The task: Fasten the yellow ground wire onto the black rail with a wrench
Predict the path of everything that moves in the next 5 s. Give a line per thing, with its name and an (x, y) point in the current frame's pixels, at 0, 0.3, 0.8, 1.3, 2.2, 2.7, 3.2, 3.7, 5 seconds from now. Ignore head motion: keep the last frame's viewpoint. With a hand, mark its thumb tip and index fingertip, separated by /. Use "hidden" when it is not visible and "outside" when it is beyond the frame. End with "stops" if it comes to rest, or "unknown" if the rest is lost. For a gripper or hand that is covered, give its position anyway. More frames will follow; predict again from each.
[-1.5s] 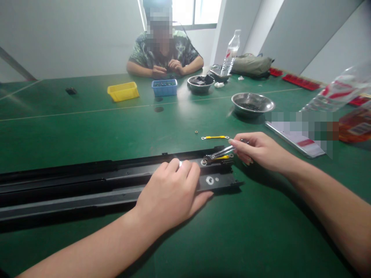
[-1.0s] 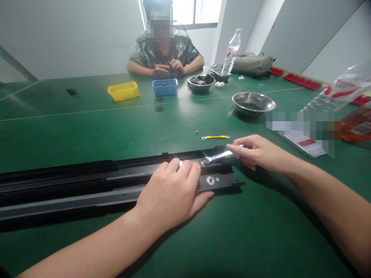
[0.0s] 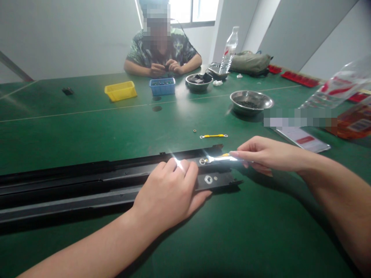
silver wrench: (224, 158) (233, 144) (221, 149) (221, 151) (222, 160) (223, 159) (230, 157) (226, 146) (221, 159)
right hand: (230, 157)/(250, 169) (234, 134)/(250, 149) (222, 135)/(236, 150) (221, 140)/(233, 153) (227, 162)/(243, 172) (232, 162)/(248, 173) (232, 153)/(250, 166) (230, 132)/(242, 149) (228, 161)/(250, 170)

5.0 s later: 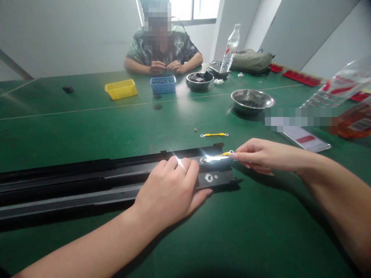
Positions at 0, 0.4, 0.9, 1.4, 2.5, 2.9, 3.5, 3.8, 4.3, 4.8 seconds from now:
silver wrench: (222, 158) (222, 157) (228, 153) (225, 145) (222, 159) (221, 160) (226, 145) (222, 148) (221, 151) (223, 159)
right hand: (229, 159)/(251, 168) (230, 160)/(250, 168) (233, 147)/(246, 159) (232, 133)/(242, 150) (230, 163)/(248, 172) (231, 161)/(250, 171) (234, 131)/(247, 149) (227, 135)/(242, 151) (224, 137)/(240, 152) (228, 160)/(252, 169)

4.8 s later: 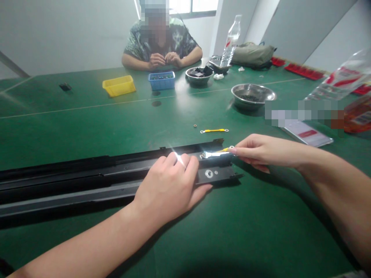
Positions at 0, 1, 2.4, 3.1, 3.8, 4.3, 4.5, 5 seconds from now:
silver wrench: (223, 154) (232, 140) (223, 153) (225, 143) (222, 153) (224, 153) (231, 143) (223, 143)
right hand: (228, 154)/(252, 163) (233, 126)/(248, 142) (231, 154)/(254, 164) (231, 129)/(246, 146) (230, 155)/(246, 163) (232, 155)/(252, 165) (232, 136)/(251, 148) (227, 128)/(242, 146)

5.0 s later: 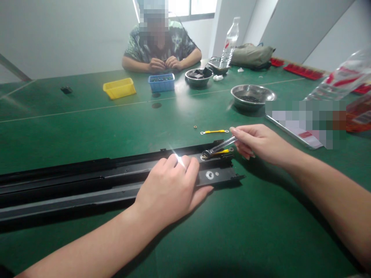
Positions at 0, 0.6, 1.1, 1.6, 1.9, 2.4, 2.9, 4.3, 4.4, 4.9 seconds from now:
silver wrench: (223, 144) (223, 155) (230, 150) (225, 142) (222, 147) (223, 155) (225, 155) (222, 147) (223, 148) (223, 154)
right hand: (227, 130)/(242, 148) (230, 154)/(252, 166) (232, 146)/(255, 158) (233, 127)/(247, 146) (225, 132)/(240, 147) (232, 158)/(252, 165) (235, 158)/(253, 166) (223, 136)/(239, 148) (225, 140)/(241, 151) (230, 156)/(249, 166)

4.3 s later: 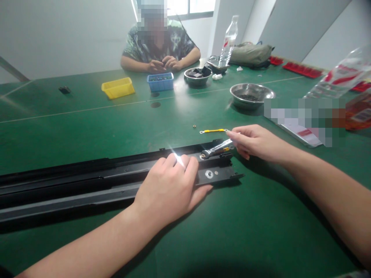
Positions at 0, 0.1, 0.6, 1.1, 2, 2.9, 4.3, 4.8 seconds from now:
silver wrench: (221, 146) (222, 147) (222, 153) (225, 153) (222, 145) (225, 152) (224, 146) (223, 154)
right hand: (222, 135)/(238, 147) (224, 139)/(240, 150) (229, 154)/(249, 165) (229, 154)/(254, 164) (224, 132)/(237, 147) (231, 150)/(250, 160) (226, 137)/(245, 150) (231, 155)/(248, 164)

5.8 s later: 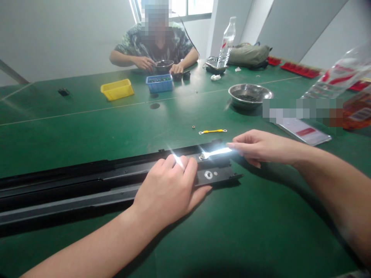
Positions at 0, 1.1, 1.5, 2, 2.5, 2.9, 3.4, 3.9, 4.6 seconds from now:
silver wrench: (221, 151) (223, 154) (230, 140) (220, 145) (222, 154) (223, 154) (233, 139) (223, 141) (222, 154)
right hand: (224, 150)/(240, 160) (232, 155)/(250, 165) (232, 128)/(249, 143) (224, 131)/(238, 145) (230, 157)/(251, 165) (232, 157)/(255, 165) (234, 129)/(250, 143) (228, 126)/(242, 141) (232, 157)/(251, 164)

